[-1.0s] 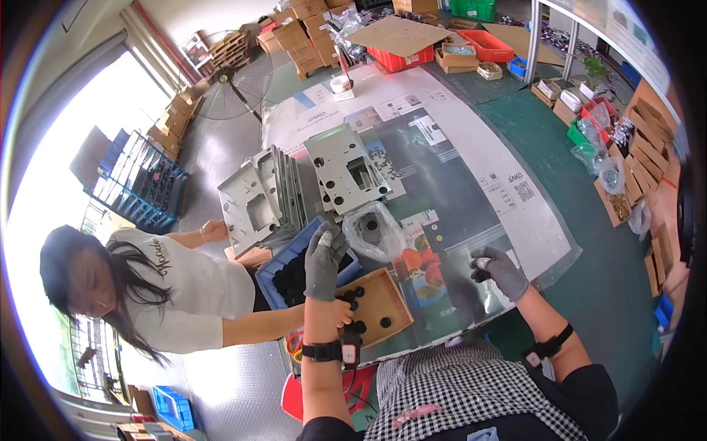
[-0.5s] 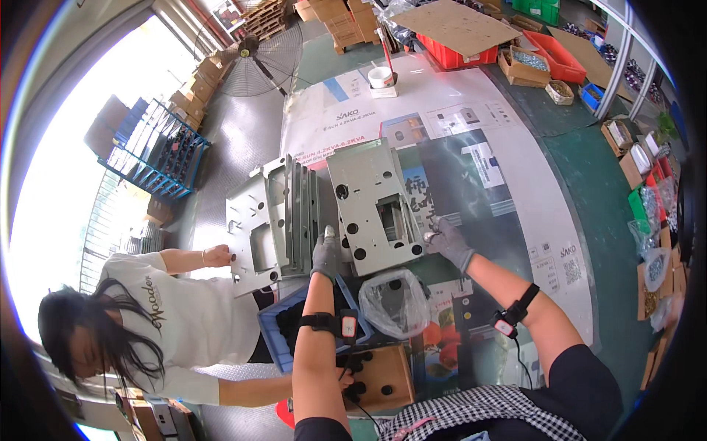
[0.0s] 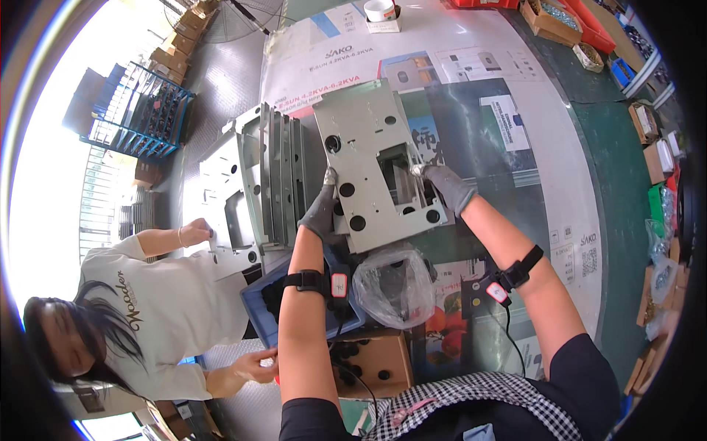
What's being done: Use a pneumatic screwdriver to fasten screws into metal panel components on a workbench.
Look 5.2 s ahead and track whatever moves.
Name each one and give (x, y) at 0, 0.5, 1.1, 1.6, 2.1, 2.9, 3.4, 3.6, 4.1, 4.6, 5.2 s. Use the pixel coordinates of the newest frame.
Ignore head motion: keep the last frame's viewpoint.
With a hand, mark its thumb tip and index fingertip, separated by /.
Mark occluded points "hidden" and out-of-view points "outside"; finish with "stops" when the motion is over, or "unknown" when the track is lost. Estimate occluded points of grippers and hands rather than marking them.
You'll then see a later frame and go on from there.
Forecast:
stack of metal panels with black plugs: (378, 168) (402, 169) (594, 365) (589, 413) stops
clear plastic bag of black plugs: (394, 287) (394, 287) (394, 287) (394, 287) (394, 287) (431, 256) (417, 234) (409, 239) (374, 243) (382, 251) (385, 251)
left hand: (331, 170)/(359, 192) (366, 165)/(379, 169) (561, 334)/(550, 314) (595, 400)/(592, 382) (516, 314)/(514, 295) (394, 266)/(370, 251) (411, 234)/(393, 206) (391, 238)/(385, 231) (364, 246)/(371, 242) (361, 245)/(364, 237) (352, 246)/(354, 233)
right hand: (411, 172)/(412, 176) (436, 166)/(435, 173) (555, 372)/(558, 360) (560, 418)/(558, 407) (566, 411)/(559, 415) (473, 256)/(471, 251) (457, 243)/(458, 235) (445, 245)/(447, 236) (413, 246)/(410, 242) (434, 232)/(434, 230) (418, 226)/(419, 217)

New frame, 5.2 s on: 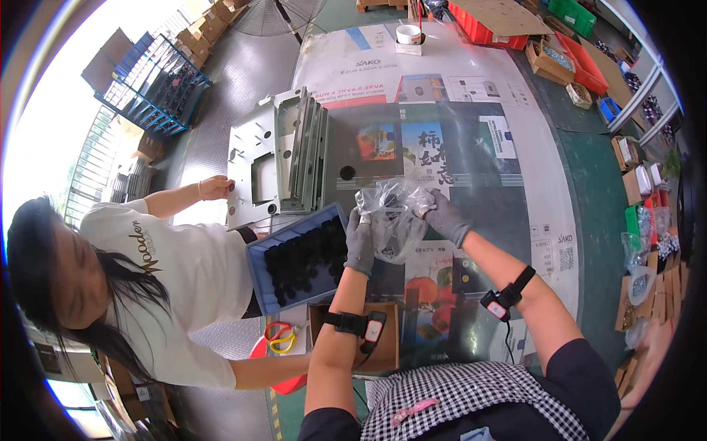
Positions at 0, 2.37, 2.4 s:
clear plastic bag of black plugs: (393, 218) outside outside
left hand: (365, 212)/(367, 204) (285, 436)/(272, 427) (284, 435)/(273, 425)
right hand: (422, 204)/(423, 198) (277, 437)/(280, 436) (276, 436)/(279, 435)

